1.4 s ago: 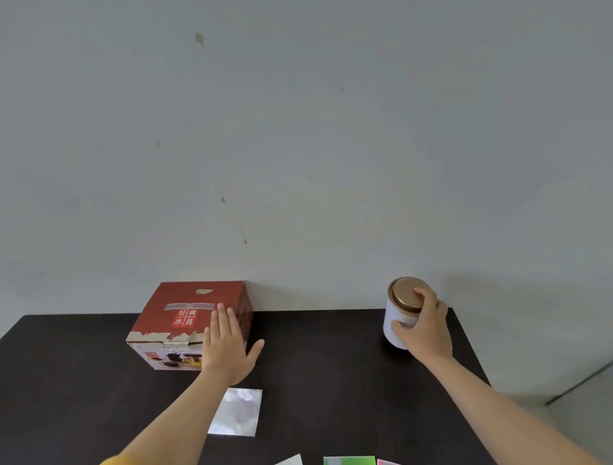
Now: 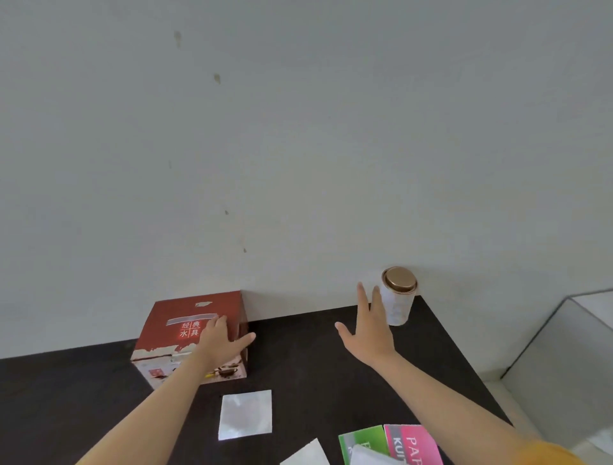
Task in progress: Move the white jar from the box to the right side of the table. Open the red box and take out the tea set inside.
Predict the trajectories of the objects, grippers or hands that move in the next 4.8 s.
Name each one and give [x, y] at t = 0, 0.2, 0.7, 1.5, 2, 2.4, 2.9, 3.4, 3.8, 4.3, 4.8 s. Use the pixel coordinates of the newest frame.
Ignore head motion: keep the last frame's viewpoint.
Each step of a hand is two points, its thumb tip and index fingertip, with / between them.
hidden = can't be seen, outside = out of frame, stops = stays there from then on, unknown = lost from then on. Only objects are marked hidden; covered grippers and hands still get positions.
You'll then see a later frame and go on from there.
red cardboard box: [192, 337] [192, 337] [195, 337] [193, 338] [193, 342] [179, 379] [164, 396] [183, 382] [181, 378] [183, 377] [174, 379]
silver foil pouch: [246, 414] [246, 414] [246, 414] [246, 414] [246, 414] [248, 436] [243, 438] stops
left hand: [254, 331]/[226, 315] [215, 351]/[199, 327] [177, 371]/[165, 327] [178, 350]/[161, 326] [176, 363]/[146, 347] [155, 411]/[124, 386] [113, 359]/[96, 343] [150, 352]/[134, 325] [142, 358]/[145, 335] [144, 358]/[147, 333] [147, 356]/[151, 333]
right hand: [336, 318]/[362, 280] [276, 334]/[297, 298] [191, 377]/[200, 344] [187, 378]/[196, 352] [209, 363]/[222, 336] [200, 415]/[217, 379] [181, 369]/[211, 334] [180, 364]/[214, 324] [154, 382]/[168, 348] [145, 385]/[149, 367] [145, 353]/[169, 343]

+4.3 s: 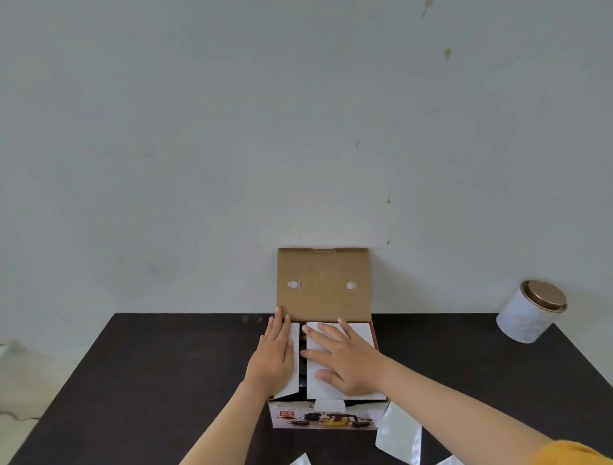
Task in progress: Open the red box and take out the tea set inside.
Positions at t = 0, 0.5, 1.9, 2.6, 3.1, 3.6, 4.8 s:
round bamboo coasters: hidden [349, 358] [349, 358] [349, 358] [349, 358] [349, 354] [465, 340]
left hand: [291, 337]/[288, 313] [301, 337]/[294, 314] [302, 341]/[305, 310] [315, 354]/[280, 314] [314, 364]/[272, 329] [313, 365]/[272, 328] [368, 381]/[308, 358]
right hand: [315, 368]/[301, 348] [346, 340]/[338, 329] [345, 370]/[366, 337] [344, 369]/[363, 354] [333, 377]/[357, 330] [338, 375]/[351, 332] [450, 352]/[457, 334]

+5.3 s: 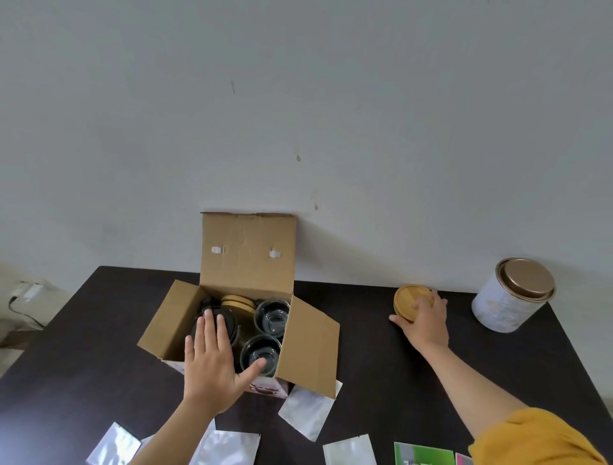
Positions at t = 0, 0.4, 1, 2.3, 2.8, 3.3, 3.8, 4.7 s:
glass cup with black handle: [273, 318] [273, 318] [264, 318] [468, 337] [452, 305] stops
glass cup with black handle: [261, 356] [261, 356] [261, 356] [261, 356] [261, 356] [261, 356] [261, 356] [290, 323]
left hand: [262, 353]/[220, 326] [264, 354]/[222, 325] [259, 365]/[214, 313] [263, 355]/[222, 326] [263, 353]/[222, 327] [263, 354]/[222, 327] [265, 367]/[218, 315] [261, 374]/[215, 314]
right hand: [391, 316]/[412, 307] [338, 322]/[348, 306] [245, 325]/[270, 304] [452, 339]/[486, 330] [443, 314]/[461, 297] [439, 306]/[456, 279] [258, 322]/[264, 308] [269, 326]/[292, 305]

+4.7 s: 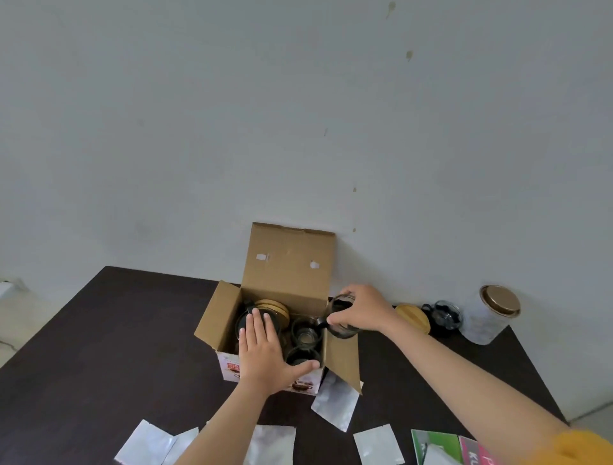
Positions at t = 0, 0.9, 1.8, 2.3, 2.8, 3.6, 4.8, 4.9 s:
glass cup with black handle: [342, 318] [462, 374] [453, 342] stops
glass cup with black handle: [306, 335] [306, 335] [306, 335] [306, 335] [310, 328] [318, 315] [496, 377] [495, 370]
left hand: [319, 360]/[264, 312] [316, 356]/[265, 319] [317, 355]/[266, 313] [319, 356]/[266, 309] [320, 360]/[273, 330] [318, 360]/[268, 333] [314, 353]/[265, 320] [314, 354]/[265, 321]
right hand: [328, 319]/[340, 305] [447, 369]/[473, 362] [424, 333]/[448, 326] [298, 319]/[301, 315] [299, 333]/[301, 328] [304, 318]/[324, 309] [503, 389]/[501, 353] [500, 381]/[502, 350]

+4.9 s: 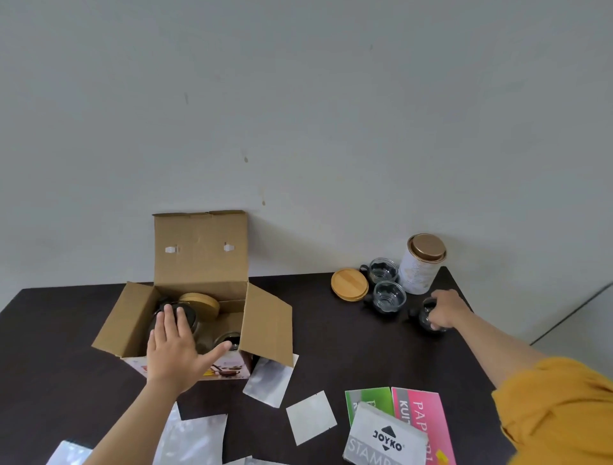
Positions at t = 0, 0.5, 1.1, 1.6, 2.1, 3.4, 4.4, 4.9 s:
glass cup with black handle: [431, 316] [425, 301] [431, 300] stops
glass cup with black handle: [229, 342] [229, 342] [229, 342] [229, 342] [221, 347] [345, 344] [394, 326] [399, 326]
left hand: [228, 340]/[182, 316] [228, 339]/[182, 320] [228, 339]/[181, 316] [221, 342]/[181, 304] [193, 358]/[181, 306] [202, 350]/[180, 307] [217, 344]/[180, 308] [213, 345]/[180, 306]
right hand: [430, 326]/[434, 295] [422, 313]/[444, 281] [390, 304]/[406, 281] [229, 316]/[241, 297] [205, 353]/[216, 343] [325, 351]/[349, 334] [382, 331]/[406, 313] [346, 318]/[372, 297]

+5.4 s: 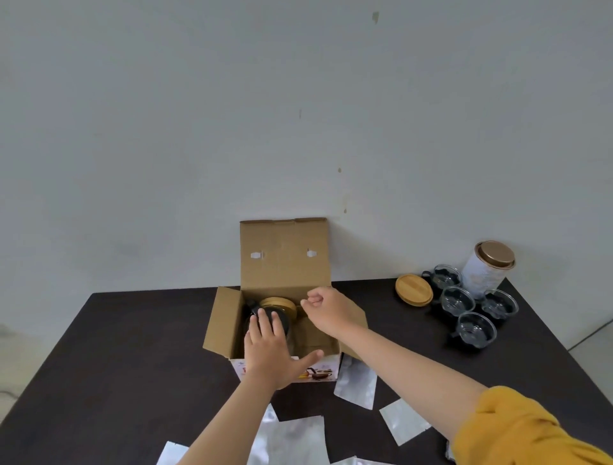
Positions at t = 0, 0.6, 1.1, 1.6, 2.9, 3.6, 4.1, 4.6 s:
round bamboo coasters: [279, 307] [274, 304] [283, 290] [390, 308] [381, 325] stops
glass teapot with black lid: [269, 327] [269, 327] [269, 327] [269, 327] [269, 327] [266, 328] [276, 307] [330, 287]
left hand: [321, 348]/[274, 307] [320, 347]/[272, 310] [322, 343]/[273, 317] [319, 346]/[272, 331] [321, 345]/[274, 309] [268, 359]/[230, 315] [248, 358]/[218, 316] [209, 357]/[169, 316]
right hand: [303, 299]/[307, 296] [268, 294]/[293, 310] [280, 274]/[301, 287] [381, 301]/[396, 314] [353, 309]/[370, 287] [249, 346]/[273, 304] [269, 314]/[284, 280] [325, 295]/[342, 257]

